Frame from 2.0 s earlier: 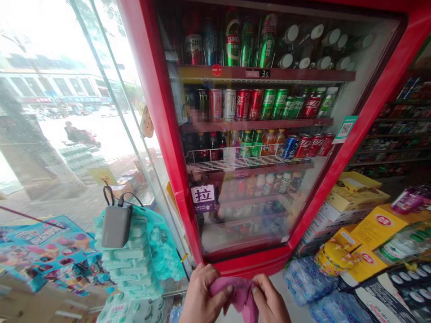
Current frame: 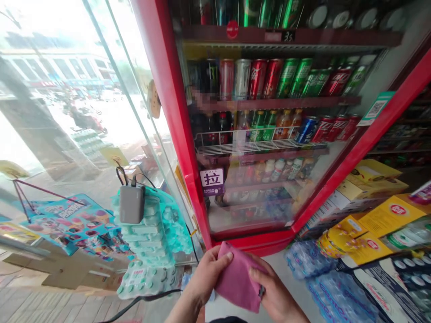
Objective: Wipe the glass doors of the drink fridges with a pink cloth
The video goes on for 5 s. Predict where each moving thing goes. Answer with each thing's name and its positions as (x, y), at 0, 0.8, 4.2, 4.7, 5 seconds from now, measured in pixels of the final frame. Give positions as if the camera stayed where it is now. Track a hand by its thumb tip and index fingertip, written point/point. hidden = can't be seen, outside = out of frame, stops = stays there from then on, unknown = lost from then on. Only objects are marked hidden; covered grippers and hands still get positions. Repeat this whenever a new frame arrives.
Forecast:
pink cloth: (238, 278) (203, 261) outside outside outside
red-framed glass fridge door: (263, 135) (263, 135) hidden outside outside
left hand: (233, 252)/(235, 259) (192, 246)/(196, 251) outside outside outside
right hand: (250, 268)/(242, 254) (210, 245)/(210, 235) unknown

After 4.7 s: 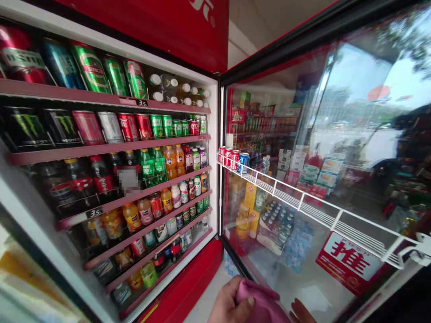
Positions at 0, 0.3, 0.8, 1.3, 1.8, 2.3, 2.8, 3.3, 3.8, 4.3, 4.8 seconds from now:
pink cloth: (259, 301) (212, 265) (158, 182) (165, 143) (183, 116) (207, 117) (209, 114) (209, 113) (204, 95) (205, 86) (204, 85)
left hand: (254, 299)/(255, 299) (199, 254)/(214, 256) (148, 163)/(165, 171) (164, 140)/(165, 140) (177, 115)/(183, 111) (208, 123)/(210, 117) (208, 130)/(210, 122) (203, 130)/(207, 118) (200, 113)/(203, 99) (203, 104)/(206, 90) (201, 103)/(204, 89)

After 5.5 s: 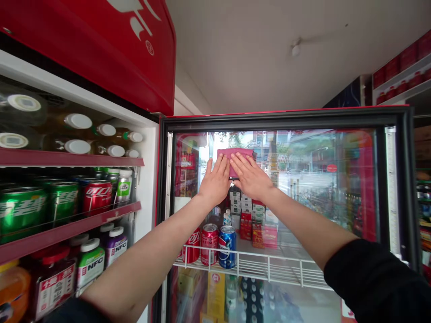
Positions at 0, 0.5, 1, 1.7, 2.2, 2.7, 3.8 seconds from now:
pink cloth: (234, 160) (265, 159) (272, 159) (305, 159) (349, 158) (362, 164) (290, 178)
left hand: (231, 180)/(231, 161) (263, 183)/(263, 162) (270, 182)/(270, 162) (304, 182)/(303, 162) (346, 181)/(348, 161) (360, 189)/(362, 168) (284, 204)/(289, 182)
right hand: (233, 180)/(229, 161) (266, 181)/(264, 161) (269, 181)/(270, 161) (301, 181)/(302, 160) (344, 180)/(346, 159) (356, 186)/(360, 167) (286, 200)/(288, 178)

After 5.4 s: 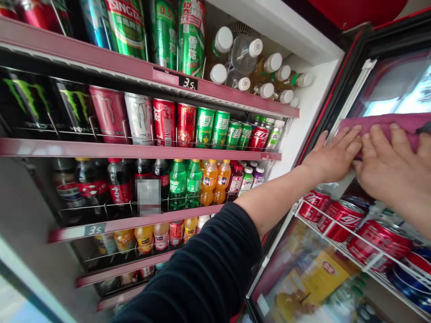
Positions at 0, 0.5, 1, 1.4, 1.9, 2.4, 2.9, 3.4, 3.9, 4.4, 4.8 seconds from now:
pink cloth: (385, 128) (373, 149) outside outside outside hidden hidden hidden hidden hidden hidden
left hand: (352, 157)/(362, 139) (357, 180)/(373, 159) (362, 195)/(395, 165) (409, 184)/outside outside unknown

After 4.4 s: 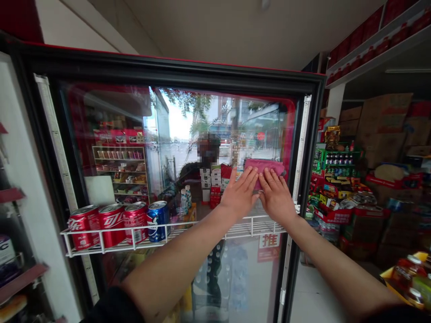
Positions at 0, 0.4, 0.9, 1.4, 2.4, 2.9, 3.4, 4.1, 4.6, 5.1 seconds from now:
pink cloth: (263, 170) (228, 170) (172, 170) (117, 174) (112, 177) (158, 176) (130, 176) (133, 187) (170, 188) (213, 188)
left hand: (260, 194)/(258, 175) (222, 197)/(224, 177) (164, 199)/(168, 178) (110, 203)/(120, 182) (106, 204)/(116, 188) (150, 205)/(157, 187) (103, 198)/(127, 181) (109, 207)/(133, 194) (150, 205)/(166, 194) (196, 205)/(208, 195)
right hand: (259, 191)/(259, 175) (227, 192)/(224, 176) (171, 194)/(170, 177) (115, 197)/(116, 180) (115, 202)/(110, 188) (159, 201)/(156, 185) (138, 188)/(127, 184) (145, 197)/(136, 195) (179, 199)/(170, 196) (224, 200)/(210, 195)

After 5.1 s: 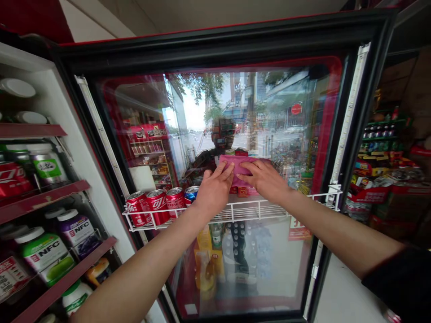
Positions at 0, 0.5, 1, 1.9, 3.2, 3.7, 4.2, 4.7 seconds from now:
pink cloth: (238, 169) (281, 164) (285, 165) (320, 149) (305, 105) (296, 110) (314, 99) (224, 117)
left hand: (226, 185)/(235, 175) (267, 181)/(277, 171) (275, 176)/(281, 171) (306, 166)/(316, 158) (285, 132)/(291, 121) (277, 135)/(277, 113) (249, 141)/(244, 118) (216, 146)/(209, 123)
right hand: (251, 179)/(236, 176) (287, 178)/(277, 169) (290, 175)/(280, 165) (311, 169)/(317, 149) (292, 120)/(298, 96) (278, 122)/(288, 99) (295, 119)/(299, 96) (219, 130)/(213, 120)

